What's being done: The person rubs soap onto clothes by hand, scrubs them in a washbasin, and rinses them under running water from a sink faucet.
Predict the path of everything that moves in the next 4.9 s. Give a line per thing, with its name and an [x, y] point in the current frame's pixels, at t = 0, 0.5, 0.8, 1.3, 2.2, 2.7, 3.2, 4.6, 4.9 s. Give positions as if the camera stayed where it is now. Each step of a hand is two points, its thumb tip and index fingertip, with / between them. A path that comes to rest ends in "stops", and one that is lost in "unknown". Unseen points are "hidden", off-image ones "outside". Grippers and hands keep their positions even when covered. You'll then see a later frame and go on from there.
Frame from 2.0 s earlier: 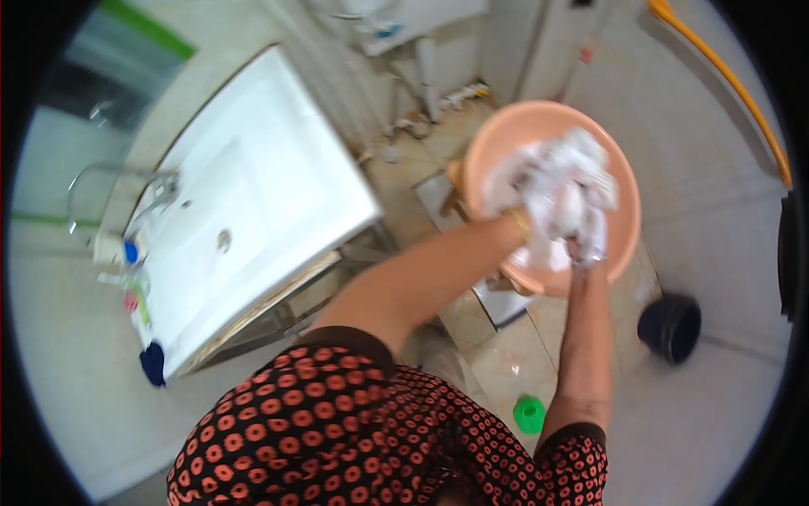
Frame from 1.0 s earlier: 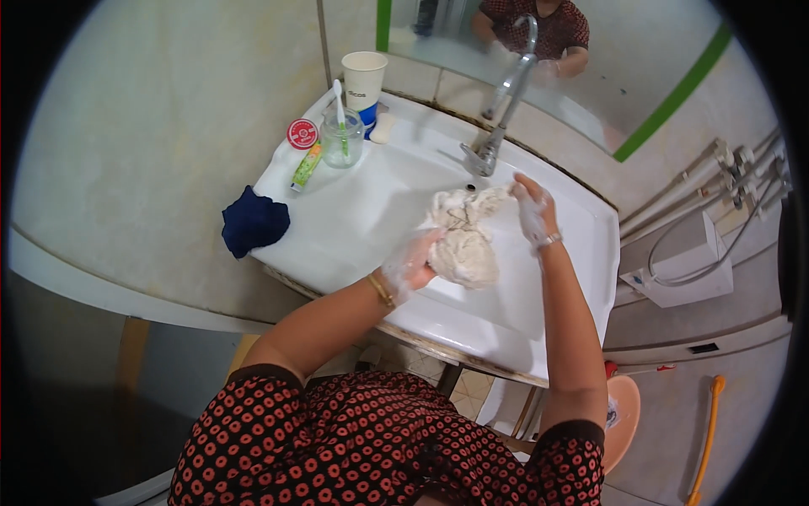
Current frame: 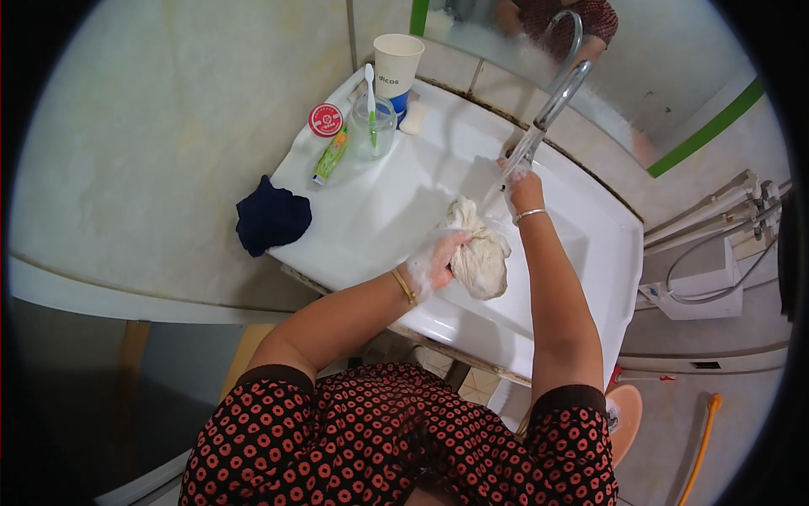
cream-colored garment: [478, 253] [456, 238] [470, 266] [458, 241] [468, 251] [445, 243] [441, 258] [449, 270] [473, 262]
left hand: [473, 235]/[486, 231] [458, 188]/[475, 193] [473, 208]/[485, 215] [485, 219]/[487, 221] [471, 208]/[482, 206] [452, 190]/[469, 199] [454, 208]/[462, 218] [467, 219]/[483, 225] [479, 215]/[496, 224]
right hand: [508, 176]/[499, 163] [451, 205]/[456, 188] [473, 203]/[469, 201] [459, 242]/[464, 224] [475, 196]/[462, 196] [455, 207]/[454, 200] [454, 215]/[449, 213] [461, 238]/[463, 224] [487, 199]/[479, 208]

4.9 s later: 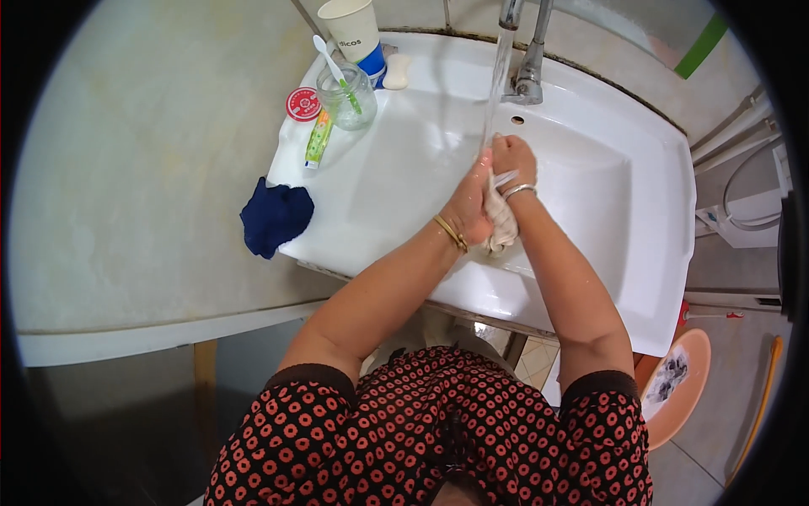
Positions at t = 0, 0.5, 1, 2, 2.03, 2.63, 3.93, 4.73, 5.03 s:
cream-colored garment: [498, 213] [446, 181] [475, 181] [474, 168] [472, 166] [462, 179] [458, 189] [453, 199] [445, 179]
left hand: [489, 157]/[513, 163] [394, 122]/[443, 126] [411, 144]/[464, 154] [429, 123]/[465, 130] [427, 115]/[465, 122] [459, 164]/[471, 157] [442, 168]/[447, 165] [452, 170]/[474, 180] [439, 157]/[451, 142]
right hand: [497, 137]/[493, 150] [475, 170]/[466, 185] [527, 118]/[521, 125] [492, 152]/[479, 160] [489, 159]/[477, 165] [480, 139]/[486, 153] [464, 190]/[472, 181] [479, 184]/[477, 185] [466, 197]/[470, 172]

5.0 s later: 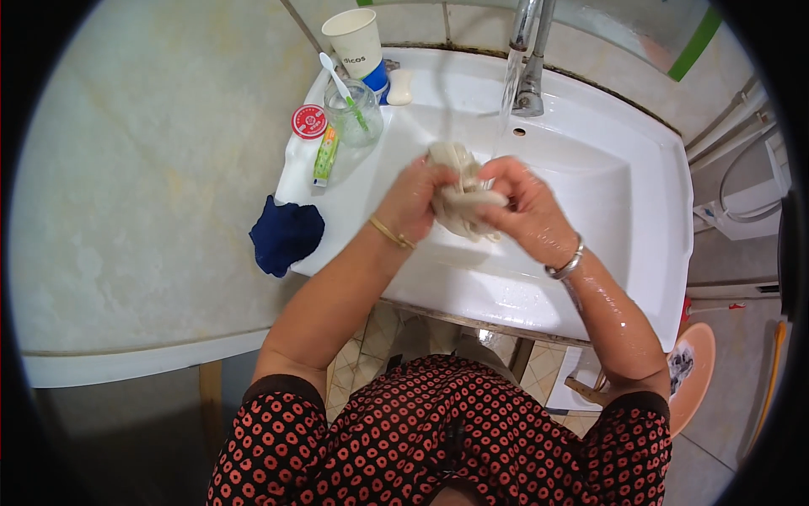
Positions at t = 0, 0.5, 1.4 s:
cream-colored garment: [463, 194] [514, 173] [478, 196]
left hand: [457, 172]/[467, 156] [499, 179]/[516, 134] [467, 174]/[501, 186]
right hand: [485, 211]/[488, 186] [468, 244]/[467, 182] [492, 216]/[484, 182]

